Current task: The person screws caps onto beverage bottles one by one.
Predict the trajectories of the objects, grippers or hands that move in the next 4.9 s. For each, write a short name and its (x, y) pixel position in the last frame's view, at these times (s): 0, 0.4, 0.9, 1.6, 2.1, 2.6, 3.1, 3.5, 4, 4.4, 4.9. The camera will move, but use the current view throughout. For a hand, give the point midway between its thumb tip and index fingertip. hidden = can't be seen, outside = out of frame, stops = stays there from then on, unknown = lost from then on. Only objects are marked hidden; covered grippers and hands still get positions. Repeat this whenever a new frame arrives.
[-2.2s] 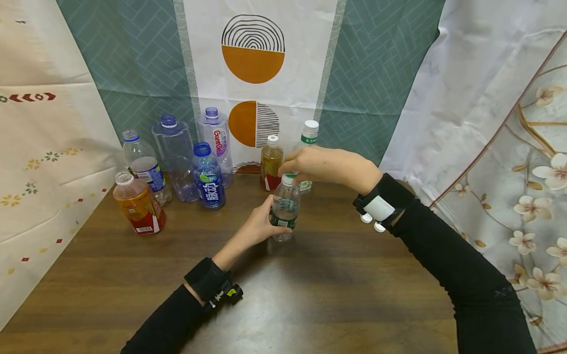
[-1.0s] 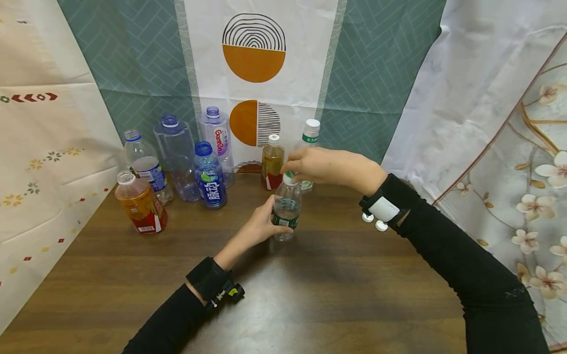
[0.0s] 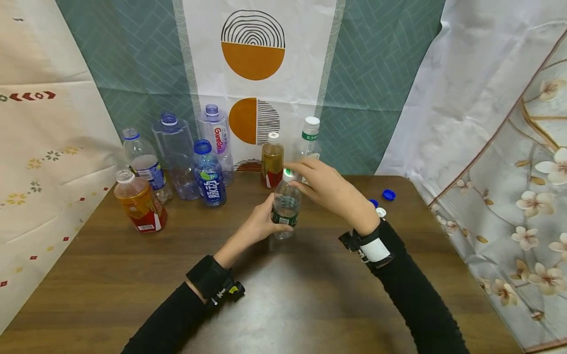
clear water bottle with dark green label: (285, 206) (286, 206) (286, 205) (270, 180) (264, 165) (270, 166) stops
white bottle cap with green logo: (290, 173) (291, 174) (291, 172) (271, 149) (260, 130) (272, 134) stops
left hand: (286, 213) (286, 213) (285, 213) (270, 187) (263, 172) (267, 172) (261, 181) (205, 202) (121, 207) (139, 202) (141, 199)
right hand: (286, 177) (301, 193) (305, 206) (310, 209) (311, 207) (314, 206) (315, 206) (314, 209) (312, 208) stops

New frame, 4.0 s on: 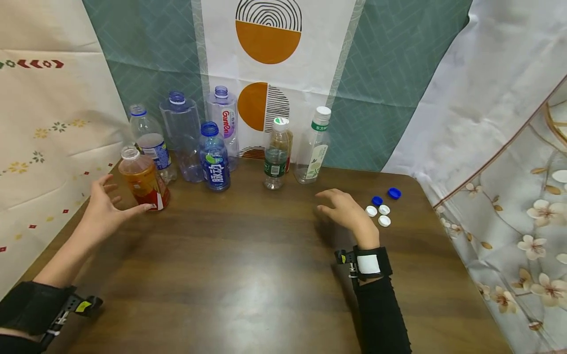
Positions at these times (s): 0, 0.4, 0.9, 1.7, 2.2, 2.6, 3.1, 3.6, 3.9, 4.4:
tea bottle with orange and red label: (144, 181) (145, 179) (148, 180) (153, 181) (173, 183) (194, 186) (236, 190) (273, 191) (288, 200) (295, 213)
left hand: (125, 186) (143, 183) (146, 180) (150, 179) (172, 182) (194, 185) (235, 189) (272, 192) (287, 200) (293, 213)
right hand: (316, 201) (315, 202) (313, 205) (313, 206) (311, 208) (308, 211) (308, 204) stops

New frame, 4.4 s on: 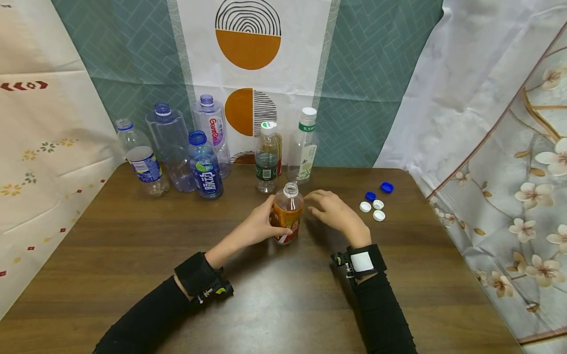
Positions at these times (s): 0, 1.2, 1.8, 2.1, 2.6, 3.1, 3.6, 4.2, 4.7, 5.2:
plain white bottle cap: (378, 205) (378, 205) (377, 203) (377, 204) (377, 200) (366, 193) (337, 190) (313, 184) (293, 180) (283, 183)
right hand: (304, 204) (377, 191) (374, 205) (375, 207) (377, 202) (363, 192) (335, 190) (310, 186) (289, 181) (280, 187)

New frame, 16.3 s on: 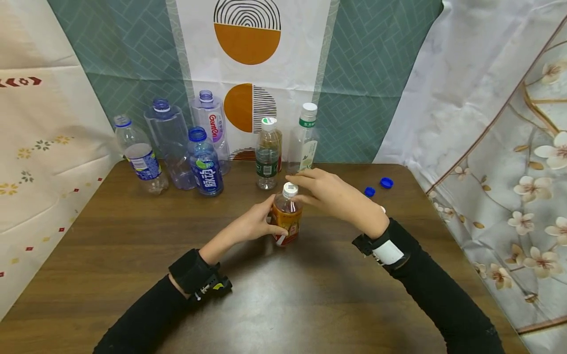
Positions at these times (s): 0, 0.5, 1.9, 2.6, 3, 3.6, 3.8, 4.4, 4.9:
tea bottle with orange and red label: (286, 215) (287, 215) (295, 183) (301, 170) stops
plain white bottle cap: (291, 189) (291, 188) (298, 157) (304, 144) stops
left hand: (284, 214) (284, 214) (294, 183) (298, 168) (298, 171) (293, 184) (286, 190) (222, 193) (133, 176)
right hand: (289, 192) (305, 212) (312, 220) (310, 222) (310, 222) stops

